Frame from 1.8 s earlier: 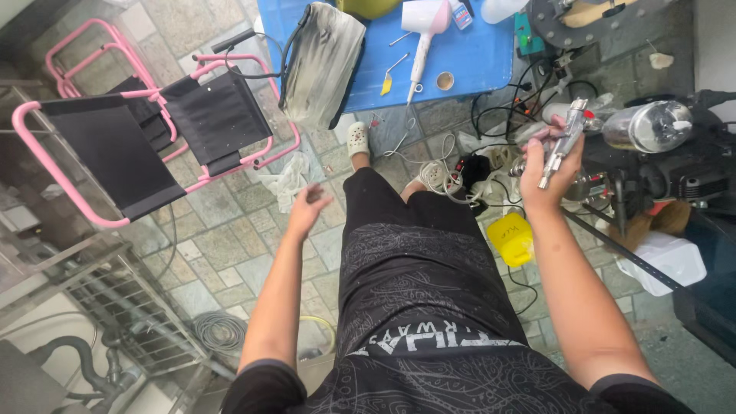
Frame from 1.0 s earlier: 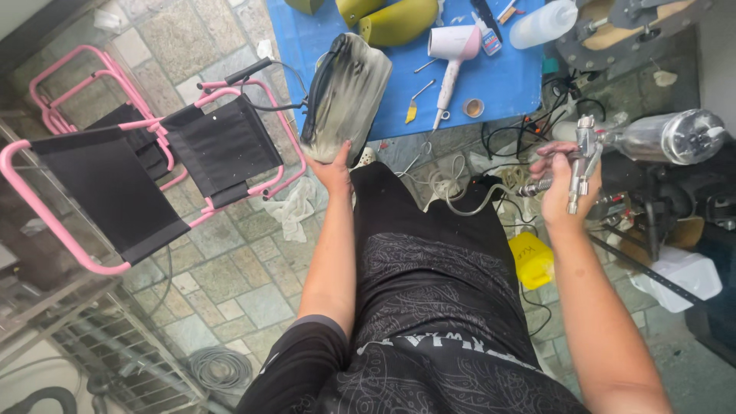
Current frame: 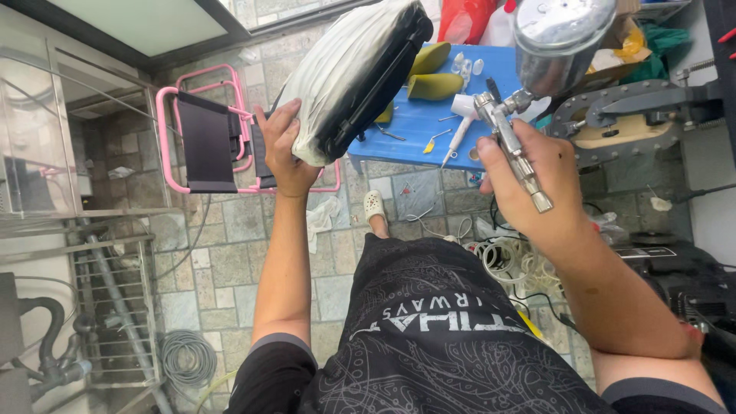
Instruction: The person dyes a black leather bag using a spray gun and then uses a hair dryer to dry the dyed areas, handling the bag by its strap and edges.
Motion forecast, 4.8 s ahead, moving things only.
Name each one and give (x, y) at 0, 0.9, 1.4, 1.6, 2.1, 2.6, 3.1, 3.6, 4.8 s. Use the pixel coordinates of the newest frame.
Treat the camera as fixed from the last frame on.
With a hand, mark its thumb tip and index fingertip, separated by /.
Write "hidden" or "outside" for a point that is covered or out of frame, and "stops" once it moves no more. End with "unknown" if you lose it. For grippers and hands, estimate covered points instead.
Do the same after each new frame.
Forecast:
black leather bag wrapped in masking tape: (354, 78) (347, 60) (347, 58) (349, 56) (346, 61) (345, 64) (337, 85) (331, 95) (429, 27)
metal spray gun with paint cup: (515, 113) (442, 172) (464, 148) (484, 135) (558, 88) (530, 99) (549, 114) (454, 195) outside
left hand: (321, 131)/(298, 126) (324, 115)/(293, 103) (319, 112)/(290, 105) (321, 112)/(290, 103) (317, 116)/(282, 109) (318, 121)/(278, 110) (311, 148)/(259, 124) (308, 156)/(249, 130) (411, 98)/(373, 51)
right hand: (484, 144)/(484, 146) (437, 223)/(437, 237) (454, 197)/(449, 207) (466, 180)/(461, 191) (524, 116)/(514, 120) (501, 141)/(494, 150) (499, 140)/(507, 130) (426, 213)/(439, 194) outside

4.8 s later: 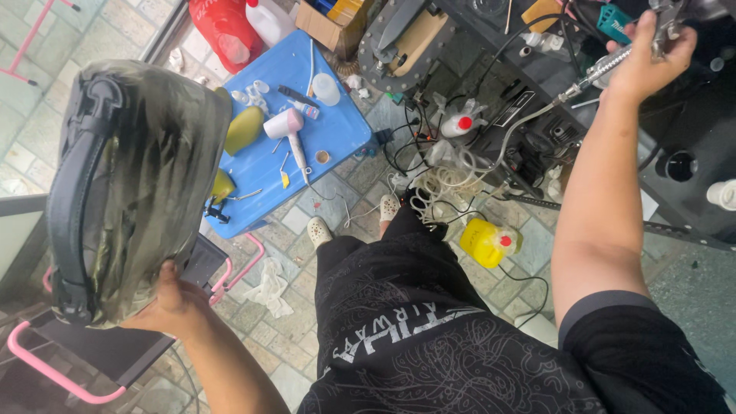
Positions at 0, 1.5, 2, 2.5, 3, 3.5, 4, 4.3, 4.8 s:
black leather bag wrapped in masking tape: (136, 190) (150, 179) (156, 187) (163, 233) (172, 247) (172, 245) (160, 264) (163, 287) (179, 288)
metal spray gun with paint cup: (665, 25) (712, 51) (717, 53) hidden hidden hidden hidden hidden hidden
white and pink hair dryer: (285, 129) (285, 129) (285, 129) (285, 129) (285, 129) (303, 143) (320, 161) (309, 182) (253, 291)
left hand: (170, 264)/(98, 268) (184, 254)/(110, 257) (190, 255)/(124, 260) (197, 292)/(152, 301) (183, 299)/(151, 311) (183, 294)/(146, 317) (173, 311)/(140, 337) (181, 326)/(148, 357) (201, 324)/(170, 353)
right hand: (650, 15)/(671, 17) (701, 52)/outside (688, 71)/outside (398, 130)/(401, 123) (314, 163)/(326, 141) (335, 154)/(344, 149) (372, 179)/(369, 170) (362, 198)/(356, 183) (316, 266)/(309, 241)

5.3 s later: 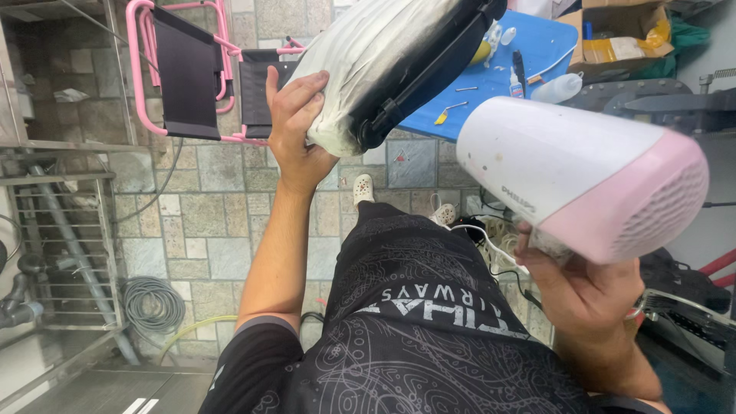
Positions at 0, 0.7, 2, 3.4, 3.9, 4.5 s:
white and pink hair dryer: (581, 182) (527, 174) (506, 172) (506, 158) (512, 167) (526, 161)
right hand: (528, 243)/(544, 208) (516, 247)/(525, 209) (494, 249)/(502, 211) (487, 223)/(506, 194) (497, 231)/(510, 205) (505, 229)/(522, 199)

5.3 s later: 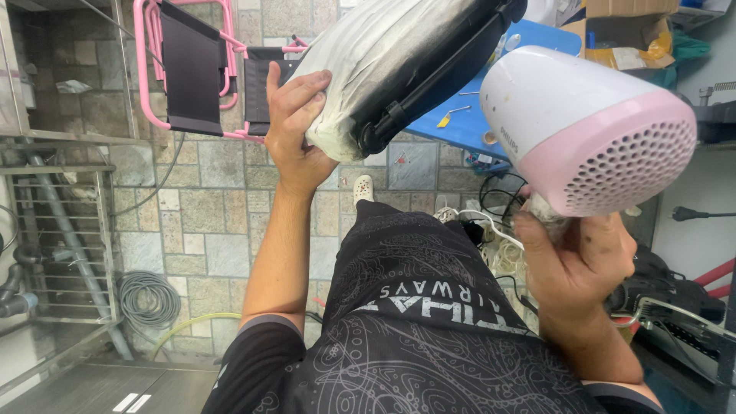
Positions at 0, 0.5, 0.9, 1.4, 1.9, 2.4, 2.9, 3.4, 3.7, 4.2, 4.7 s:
black leather bag wrapped in masking tape: (408, 67) (405, 66) (403, 66) (402, 66) (402, 77) (395, 80) (393, 82) (396, 83) (397, 84) (393, 78) (381, 80)
white and pink hair dryer: (584, 138) (564, 140) (491, 182) (481, 187) (649, 108) (620, 107) (609, 124) (603, 112) (616, 86) (647, 69) (629, 78)
left hand: (363, 119)/(323, 103) (361, 120)/(323, 104) (364, 119)/(325, 101) (362, 119)/(324, 102) (345, 130)/(299, 104) (346, 127)/(309, 118) (327, 128)/(291, 114) (327, 127)/(289, 115) (332, 129)/(297, 120) (321, 123)/(290, 117) (329, 143)/(277, 114)
right hand: (521, 209)/(553, 178) (511, 212)/(543, 178) (485, 259)/(491, 222) (483, 263)/(487, 229) (576, 185)/(616, 154) (545, 188)/(589, 150) (546, 206)/(561, 176) (552, 217)/(564, 176) (561, 189)/(587, 141) (578, 166)/(624, 115) (584, 200)/(594, 146)

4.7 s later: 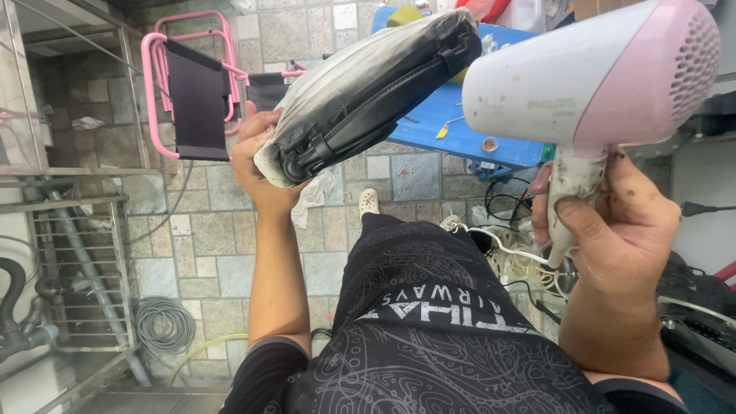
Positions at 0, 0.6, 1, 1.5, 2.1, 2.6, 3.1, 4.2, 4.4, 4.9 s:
black leather bag wrapped in masking tape: (368, 98) (368, 98) (364, 97) (369, 99) (368, 91) (366, 88) (369, 89) (335, 180) (347, 193) (353, 191)
white and pink hair dryer: (592, 83) (556, 96) (564, 101) (567, 104) (526, 144) (492, 175) (486, 177) (528, 164) (499, 177) (498, 215)
left hand: (323, 160)/(271, 135) (320, 163)/(269, 139) (317, 167)/(262, 139) (303, 147)/(268, 141) (334, 146)/(300, 139) (333, 144)/(301, 136) (332, 144)/(297, 139) (266, 145)/(288, 91) (292, 141)/(319, 101) (303, 139)/(330, 100)
right hand: (563, 200)/(568, 148) (540, 216)/(544, 158) (538, 217)/(545, 166) (529, 205)/(546, 151) (494, 218)/(522, 186) (481, 244)/(497, 214) (492, 258)/(490, 222) (559, 218)/(542, 195) (541, 217)/(526, 191) (543, 254)/(528, 226)

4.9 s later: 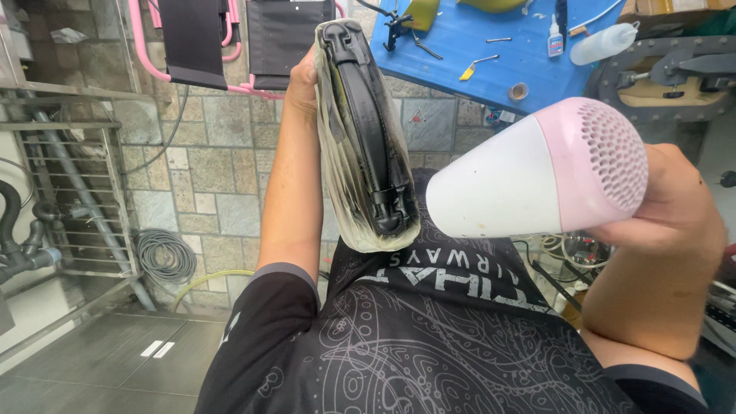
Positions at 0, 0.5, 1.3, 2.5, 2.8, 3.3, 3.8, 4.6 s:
black leather bag wrapped in masking tape: (366, 138) (366, 135) (387, 141) (400, 150) (391, 143) (382, 135) (397, 130) (409, 137)
white and pink hair dryer: (538, 175) (500, 184) (530, 80) (625, 52) (626, 45) (565, 144) (557, 112) (543, 170)
left hand: (312, 72)/(345, 27) (316, 60)/(359, 48) (368, 16)/(406, 30) (398, 79)/(438, 51) (402, 83)/(435, 74) (395, 74)/(426, 71) (393, 65)/(429, 67) (393, 66)/(441, 76)
right hand: (584, 224)/(573, 190) (552, 223)/(541, 166) (550, 129)/(589, 82) (616, 133)/(635, 91) (620, 120)/(662, 82) (588, 208)/(591, 166) (581, 164)/(612, 113) (590, 221)/(581, 168)

